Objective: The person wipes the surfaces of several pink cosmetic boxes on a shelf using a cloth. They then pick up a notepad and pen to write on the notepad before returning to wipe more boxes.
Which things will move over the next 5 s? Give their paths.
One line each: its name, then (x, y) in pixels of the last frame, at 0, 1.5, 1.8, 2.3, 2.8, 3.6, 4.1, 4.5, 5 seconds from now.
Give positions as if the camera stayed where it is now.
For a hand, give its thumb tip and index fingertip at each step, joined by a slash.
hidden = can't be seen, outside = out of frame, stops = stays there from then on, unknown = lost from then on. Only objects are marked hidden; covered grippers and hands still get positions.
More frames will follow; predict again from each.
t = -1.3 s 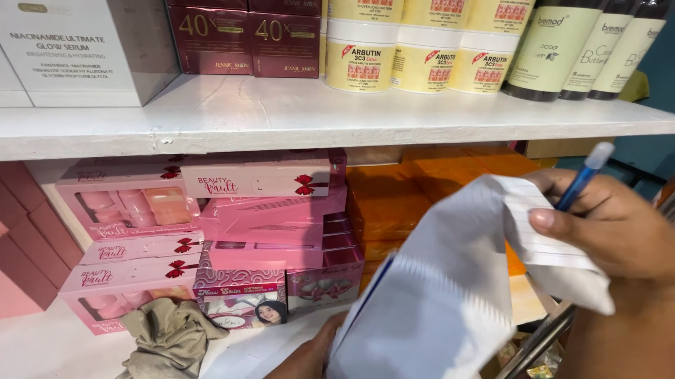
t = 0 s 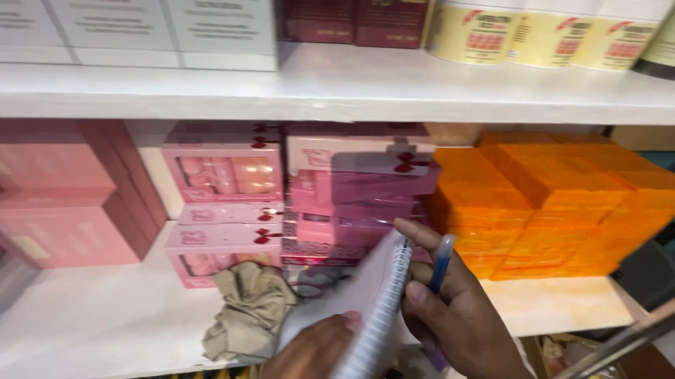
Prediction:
spiral notepad: (369, 311) (229, 291) (229, 294) (233, 301) (232, 302) (236, 304) stops
blue pen: (440, 268) (251, 214) (246, 220) (239, 220) (240, 220) (243, 217) (243, 214) (245, 215) (249, 212)
left hand: (346, 345)/(348, 324) (204, 248)/(211, 224) (206, 254)/(213, 222) (209, 258)/(210, 224) (209, 258)/(210, 223) (209, 258)/(213, 225) stops
right hand: (405, 288)/(405, 231) (207, 225)/(211, 215) (211, 228)/(208, 217) (210, 232)/(199, 223) (212, 235)/(199, 227) (215, 234)/(201, 226) (214, 232)/(199, 223) (216, 232)/(203, 226) (218, 229)/(206, 227)

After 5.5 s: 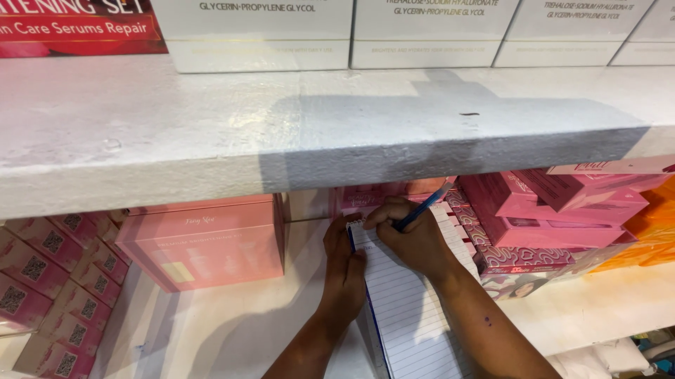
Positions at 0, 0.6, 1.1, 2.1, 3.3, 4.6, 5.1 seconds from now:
blue pen: (421, 208) (423, 204) (426, 202) (429, 214) (433, 203) (440, 202) (440, 203)
right hand: (383, 227)/(370, 226) (385, 224)/(372, 224) (386, 226)/(374, 225) (387, 232)/(373, 230) (391, 222)/(380, 221) (404, 219)/(391, 217) (403, 221)/(391, 217)

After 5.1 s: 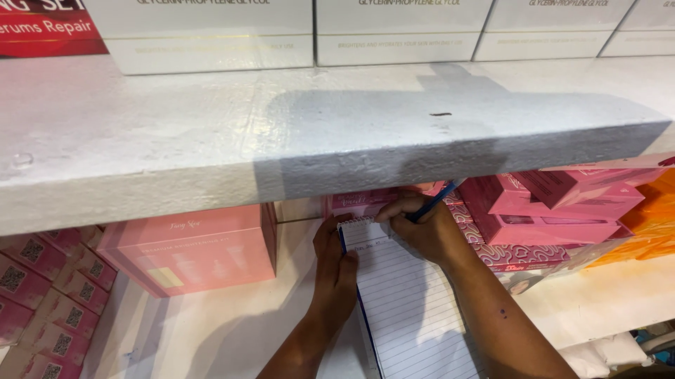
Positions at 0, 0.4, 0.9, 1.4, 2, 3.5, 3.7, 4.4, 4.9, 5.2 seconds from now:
spiral notepad: (406, 305) (407, 303) (408, 303) (407, 302) (409, 302) outside outside outside outside outside
blue pen: (432, 203) (434, 200) (440, 199) (437, 198) (428, 197) outside outside outside outside outside
right hand: (395, 222)/(382, 218) (397, 220)/(385, 218) (400, 220)/(387, 219) (401, 219)/(388, 217) (397, 215)/(383, 208) outside outside outside outside outside

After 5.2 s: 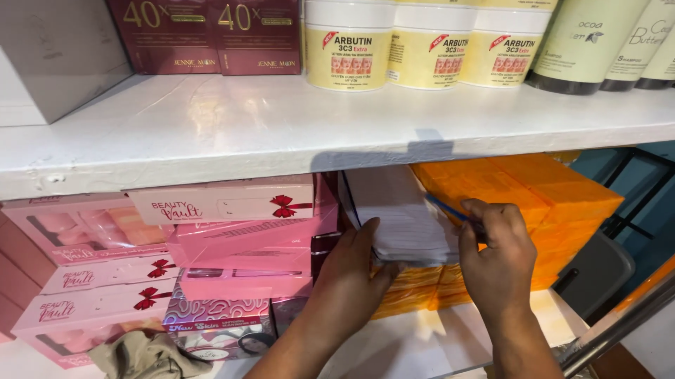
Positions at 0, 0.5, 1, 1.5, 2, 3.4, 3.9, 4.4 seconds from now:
spiral notepad: (401, 216) (400, 216) (385, 212) (397, 223) stops
blue pen: (456, 214) (437, 190) (427, 200) (419, 210) stops
grey-beige cloth: (146, 358) (146, 358) (146, 358) (146, 358) outside (28, 362) outside (56, 326)
pink Beauty Vault window box: (93, 321) (93, 321) (93, 321) (93, 321) (93, 321) (156, 315) (119, 350) outside
left hand: (398, 272)/(371, 216) (394, 265)/(365, 209) (360, 299)/(346, 256) (171, 302)/(139, 265) (33, 336)/outside outside/(84, 362) outside/(53, 355) outside/(26, 354)
right hand: (466, 224)/(466, 202) (445, 227)/(440, 201) (408, 228)/(410, 195) (213, 322)/(231, 274) outside/(80, 373) outside outside outside

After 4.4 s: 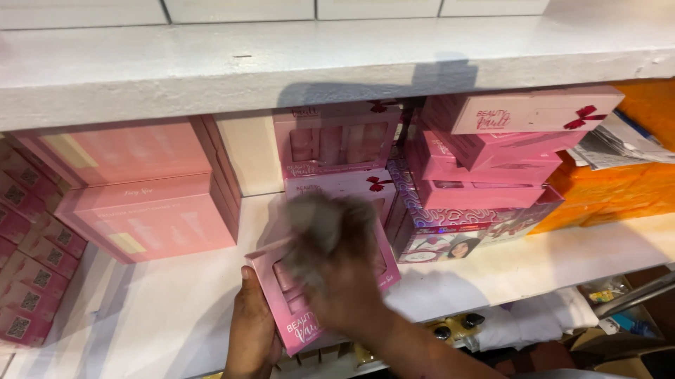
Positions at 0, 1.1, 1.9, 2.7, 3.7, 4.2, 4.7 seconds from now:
grey-beige cloth: (322, 234) (299, 305) (410, 231) (258, 305) (346, 266) (350, 195) (300, 282)
pink Beauty Vault window box: (316, 286) (336, 254) (334, 233) (294, 257) (271, 262) (280, 306) (272, 273)
left hand: (244, 271)/(284, 258) (254, 279)/(292, 262) (277, 279)/(263, 246) (200, 314)/(272, 257) (245, 329)/(277, 257) (186, 325)/(258, 268) (192, 313)/(257, 267)
right hand: (301, 284)/(296, 242) (286, 358)/(274, 352) (373, 283)/(409, 225) outside/(202, 360) (298, 345)/(310, 311) (330, 238)/(345, 183) (284, 357)/(268, 323)

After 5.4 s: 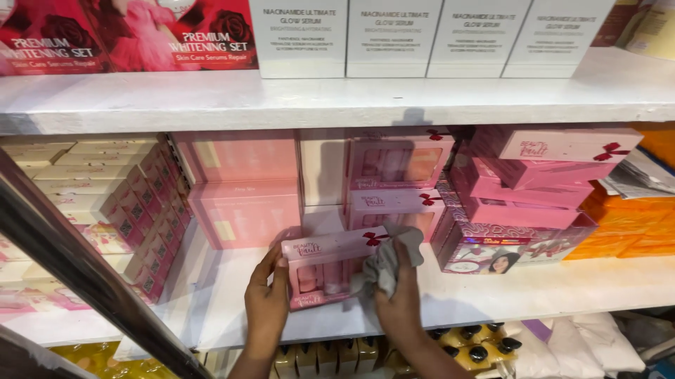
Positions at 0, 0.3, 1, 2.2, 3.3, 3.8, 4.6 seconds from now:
grey-beige cloth: (388, 261) (319, 273) (303, 260) (429, 218) (397, 248) (371, 263) (373, 266)
pink Beauty Vault window box: (332, 268) (274, 259) (252, 234) stops
pink Beauty Vault window box: (395, 211) (395, 211) (395, 211) (393, 253) (356, 280) (345, 293) (368, 313)
left hand: (285, 263)/(280, 246) (240, 251)/(233, 239) (224, 224)/(191, 222) (385, 279)/(366, 246) (304, 261)/(343, 245) (311, 260)/(335, 244) (317, 261)/(346, 253)
right hand: (378, 288)/(393, 243) (314, 305)/(318, 259) (322, 271)/(307, 233) (408, 231)/(411, 201) (383, 252)/(394, 211) (354, 292)/(361, 245) (410, 255)/(423, 231)

